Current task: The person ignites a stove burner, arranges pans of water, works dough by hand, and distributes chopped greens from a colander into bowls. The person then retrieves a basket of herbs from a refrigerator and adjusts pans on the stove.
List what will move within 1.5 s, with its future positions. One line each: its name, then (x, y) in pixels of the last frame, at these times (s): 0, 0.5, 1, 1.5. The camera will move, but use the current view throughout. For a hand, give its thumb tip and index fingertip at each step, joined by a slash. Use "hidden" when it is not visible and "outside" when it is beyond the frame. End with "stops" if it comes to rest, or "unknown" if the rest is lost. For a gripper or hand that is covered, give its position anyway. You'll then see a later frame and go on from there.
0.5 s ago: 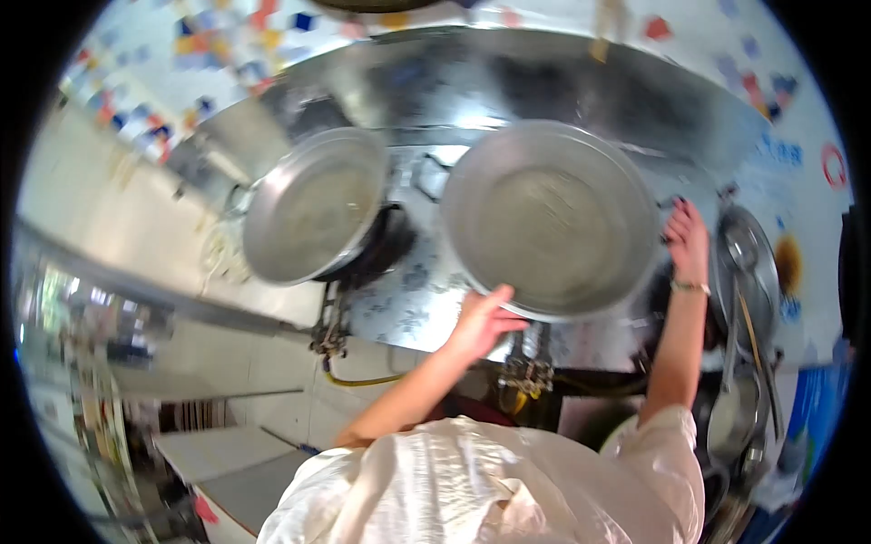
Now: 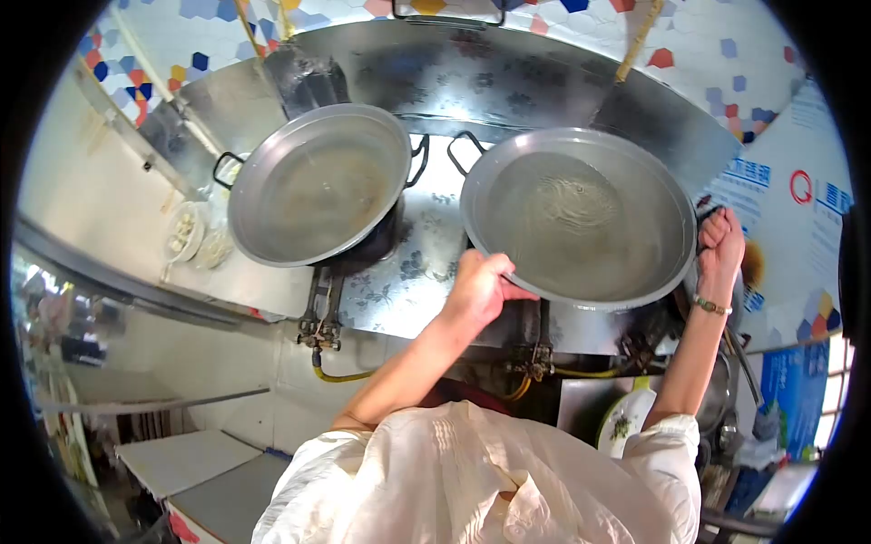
large metal pan with black handles: (578, 218) (510, 138) (383, 97) (492, 133)
left hand: (512, 264)/(530, 254) (404, 218)/(438, 205) (333, 208)/(357, 189) (405, 219)/(431, 193)
right hand: (727, 206)/(723, 213) (777, 80)/(775, 89) unknown

